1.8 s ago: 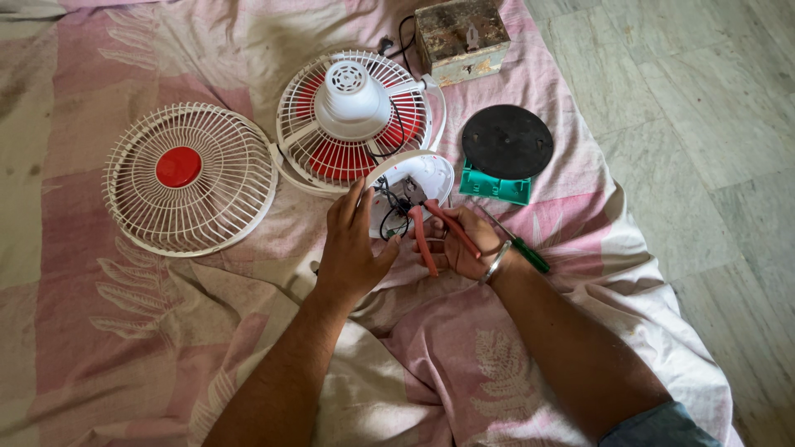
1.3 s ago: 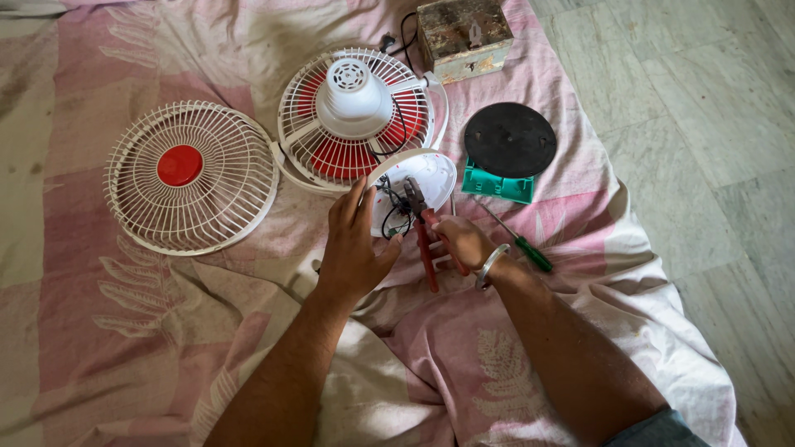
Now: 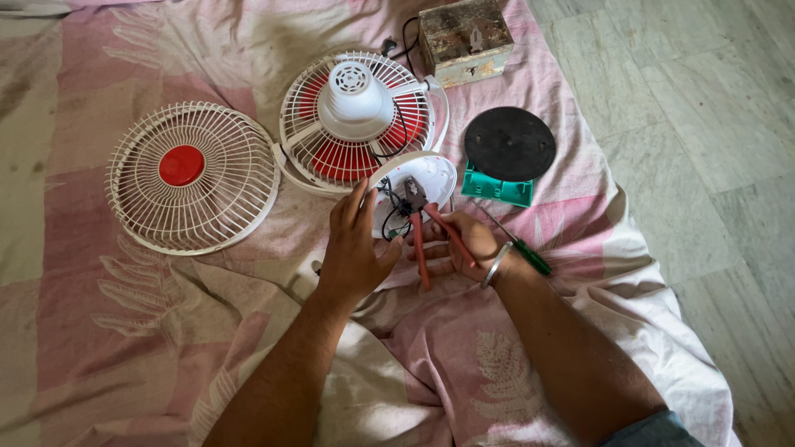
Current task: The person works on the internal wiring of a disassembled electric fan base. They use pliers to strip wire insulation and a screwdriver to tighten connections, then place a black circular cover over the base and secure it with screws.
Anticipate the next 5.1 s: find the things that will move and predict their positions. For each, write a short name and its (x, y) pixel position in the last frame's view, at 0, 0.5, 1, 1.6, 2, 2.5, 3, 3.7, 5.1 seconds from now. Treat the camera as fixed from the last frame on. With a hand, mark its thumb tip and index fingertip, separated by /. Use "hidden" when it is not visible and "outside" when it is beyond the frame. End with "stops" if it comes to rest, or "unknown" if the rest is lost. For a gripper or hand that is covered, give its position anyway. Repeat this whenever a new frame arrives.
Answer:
right hand: (446, 218)/(420, 231) (437, 220)/(422, 232) (439, 218)/(427, 231) (446, 212)/(433, 230) (441, 225)/(425, 237) (443, 224)/(429, 234) (442, 222)/(429, 233) (438, 212)/(422, 237) (449, 205)/(443, 224)

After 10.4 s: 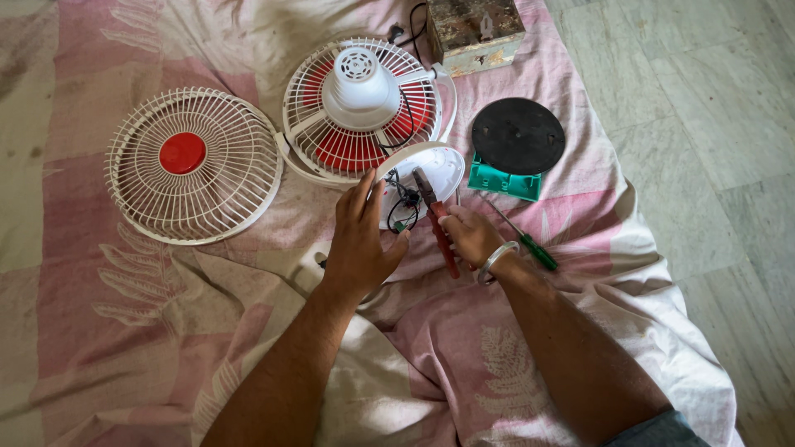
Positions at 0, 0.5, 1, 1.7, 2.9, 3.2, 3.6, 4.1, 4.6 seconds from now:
right hand: (445, 217)/(440, 227) (441, 208)/(430, 220) (442, 204)/(426, 218) (444, 203)/(430, 218) (442, 210)/(441, 229) (438, 211)/(439, 229) (438, 208)/(437, 230) (444, 209)/(430, 220) (443, 200)/(428, 223)

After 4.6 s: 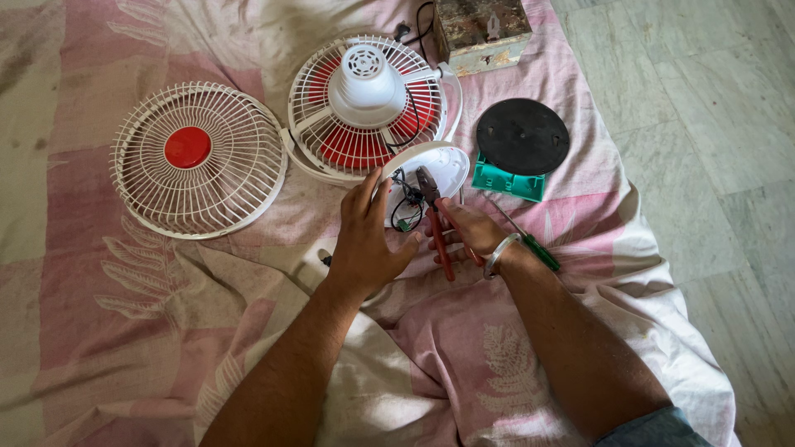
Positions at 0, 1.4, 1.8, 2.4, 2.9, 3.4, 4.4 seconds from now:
red-handled pliers: (440, 212) (446, 211) (446, 210) (444, 208) (445, 213) (445, 212) (446, 254)
right hand: (446, 198)/(430, 221) (450, 212)/(443, 212) (449, 208)/(444, 220) (444, 211)/(442, 218) (448, 208)/(439, 218) (448, 214)/(446, 227) (452, 251)/(442, 261)

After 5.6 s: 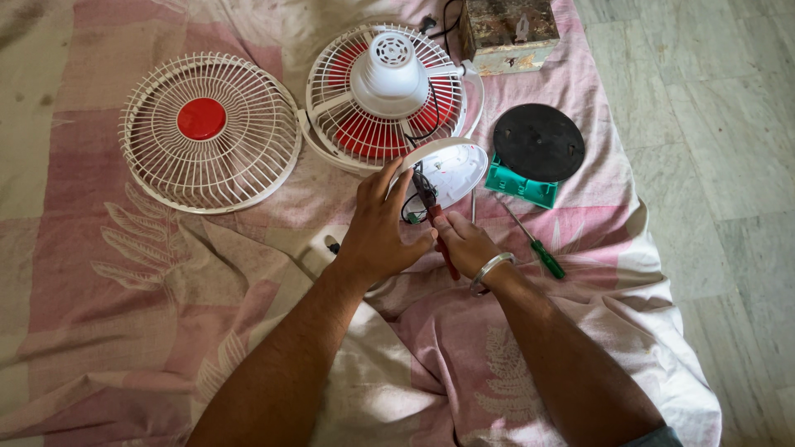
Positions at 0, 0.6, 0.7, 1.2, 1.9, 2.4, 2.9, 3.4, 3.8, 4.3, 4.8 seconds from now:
left hand: (429, 237)/(405, 167) (416, 191)/(390, 150) (416, 191)/(398, 163) (407, 200)/(414, 159) (404, 193)/(415, 154) stops

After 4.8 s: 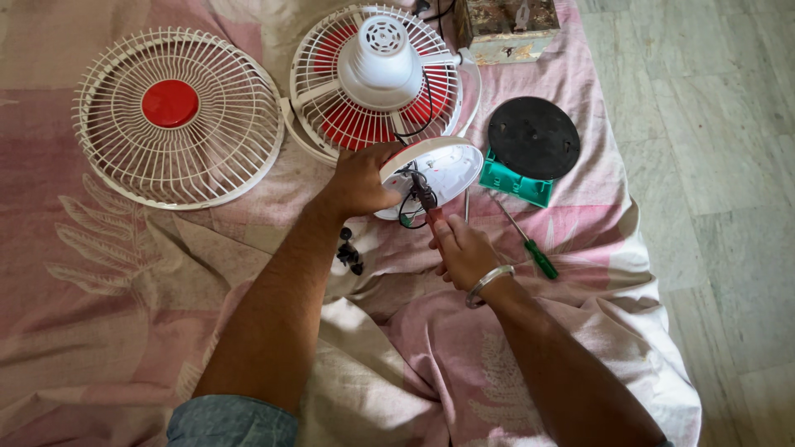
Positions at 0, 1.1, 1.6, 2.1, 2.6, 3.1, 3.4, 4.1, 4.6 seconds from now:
right hand: (438, 220)/(435, 234) (435, 223)/(432, 237) (436, 222)/(433, 236) (433, 219)/(430, 232) (433, 216)/(424, 226) (436, 217)/(424, 223) (437, 217)/(424, 224) (437, 209)/(411, 229) (440, 219)/(416, 228)

